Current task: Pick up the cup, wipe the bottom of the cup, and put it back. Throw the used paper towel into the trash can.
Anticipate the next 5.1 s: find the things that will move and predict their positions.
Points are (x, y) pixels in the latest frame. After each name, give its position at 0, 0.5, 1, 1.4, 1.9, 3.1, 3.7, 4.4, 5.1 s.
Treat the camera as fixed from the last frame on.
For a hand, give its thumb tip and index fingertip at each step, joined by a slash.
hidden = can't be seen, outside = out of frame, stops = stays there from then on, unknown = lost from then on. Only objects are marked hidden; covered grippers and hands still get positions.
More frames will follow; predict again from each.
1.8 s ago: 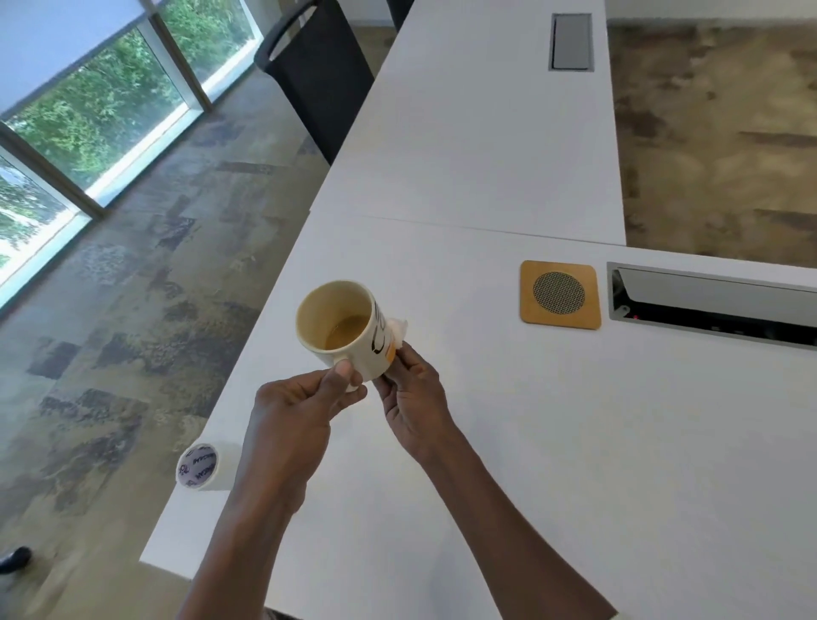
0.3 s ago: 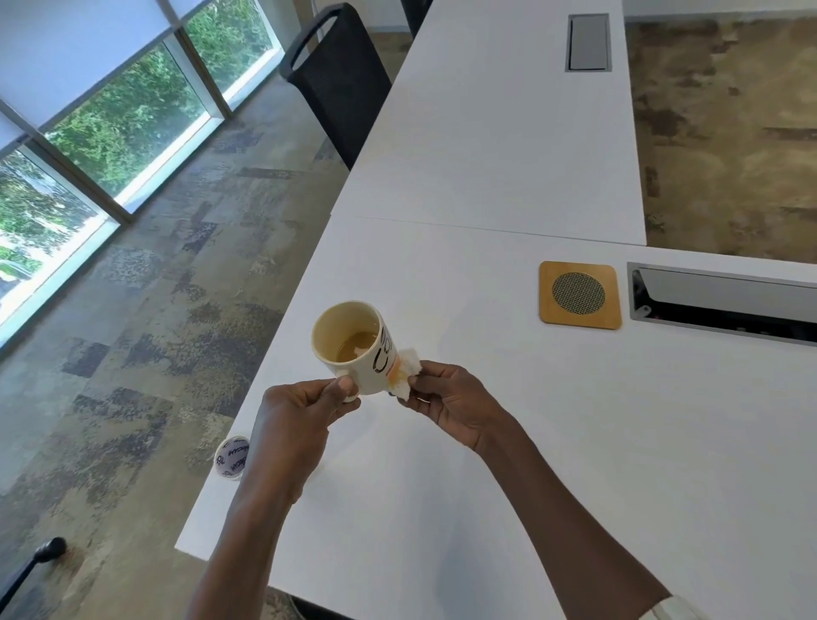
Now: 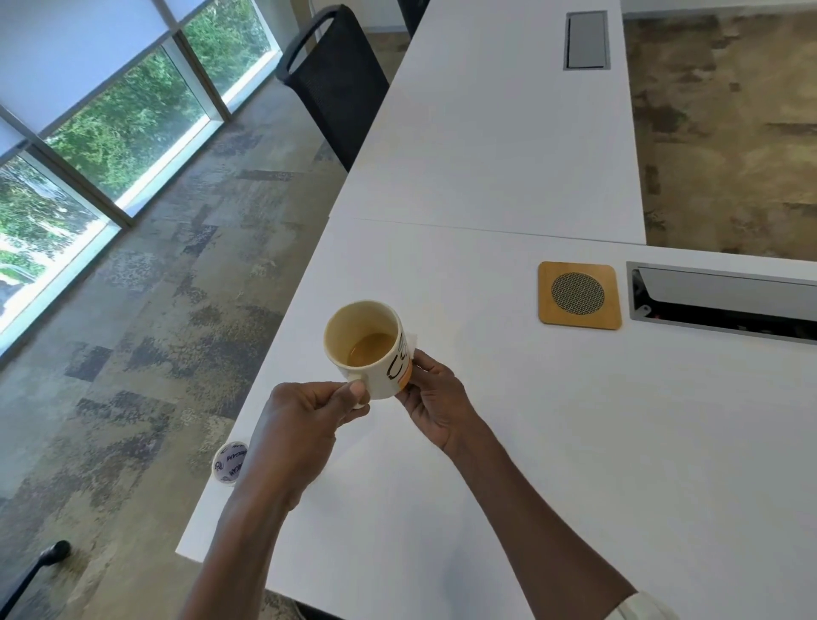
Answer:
cream printed coffee mug: (370, 348) (357, 347) (361, 346) (352, 340) (350, 331) (354, 342) stops
crumpled stained paper towel: (410, 346) (397, 364) (384, 383) (374, 397) hidden (463, 357) (461, 375) (440, 379) (446, 404)
left hand: (361, 384)/(368, 388) (347, 385)/(357, 389) (341, 376)/(352, 390) (344, 372)/(350, 373) (344, 364)/(350, 366) (360, 363)/(363, 377) (359, 363)/(363, 376) (431, 392)/(434, 368) (434, 411)/(442, 395)
right hand: (393, 365)/(386, 348) (373, 357)/(361, 333) (351, 399)/(338, 371) (385, 393)/(370, 379) (353, 371)/(345, 349) (472, 364)/(458, 352) (469, 382)/(456, 371) (453, 384)/(444, 371) (453, 408)/(444, 399)

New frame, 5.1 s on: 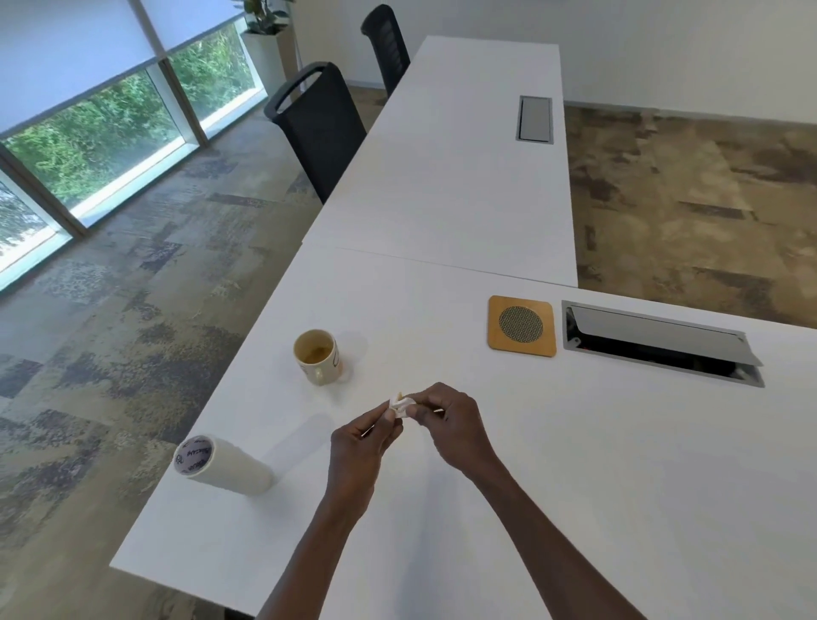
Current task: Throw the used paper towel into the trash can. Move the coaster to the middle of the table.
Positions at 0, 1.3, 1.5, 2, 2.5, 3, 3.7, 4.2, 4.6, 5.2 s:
crumpled stained paper towel: (402, 405) outside hidden hidden hidden hidden hidden hidden hidden hidden
left hand: (391, 412)/(399, 397) outside outside outside outside/(206, 611) (369, 517)/(362, 486) (442, 378)/(424, 355) (462, 333)/(455, 320) (476, 327)/(473, 316) (495, 335)/(507, 331)
right hand: (408, 409)/(401, 400) outside outside outside (360, 607)/(367, 564) (494, 501)/(497, 467) (546, 393)/(552, 374) (555, 346)/(559, 338) (553, 336)/(559, 333) (552, 339)/(553, 338)

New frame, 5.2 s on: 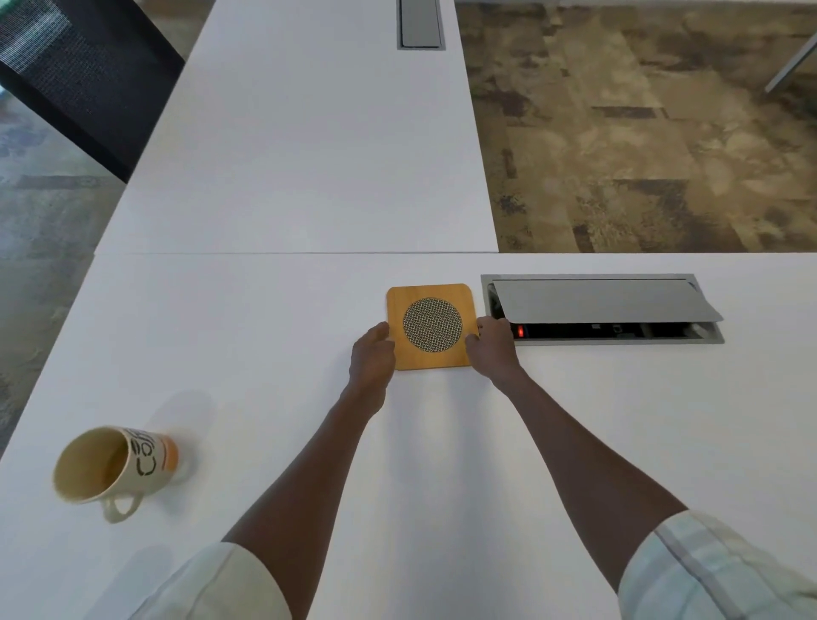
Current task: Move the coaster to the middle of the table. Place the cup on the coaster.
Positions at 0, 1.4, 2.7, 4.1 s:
cream printed coffee mug: (116, 467) (116, 467) (116, 467) (100, 472)
square wooden coaster with mesh center: (431, 326) (423, 527) stops
left hand: (395, 355)/(411, 345) (363, 572)/(390, 559) (283, 551)/(274, 527) (115, 505)/(112, 528)
right hand: (475, 337)/(475, 333) (479, 553)/(480, 525) (467, 537)/(468, 512) (183, 482)/(167, 449)

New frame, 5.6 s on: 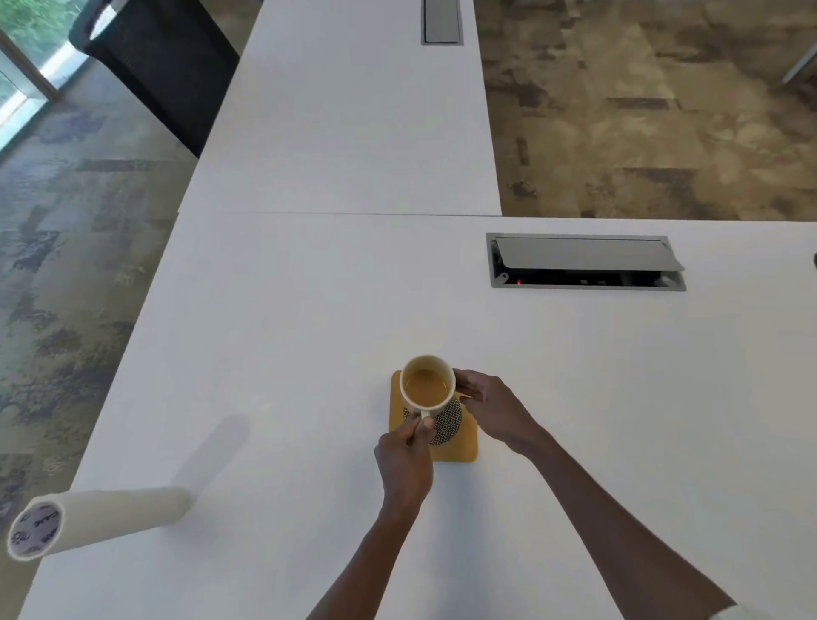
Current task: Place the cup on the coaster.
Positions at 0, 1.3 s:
cream printed coffee mug: (428, 386) (433, 406)
left hand: (427, 417)/(428, 447) (399, 429)/(416, 447)
right hand: (467, 407)/(440, 376) (476, 413)/(451, 397)

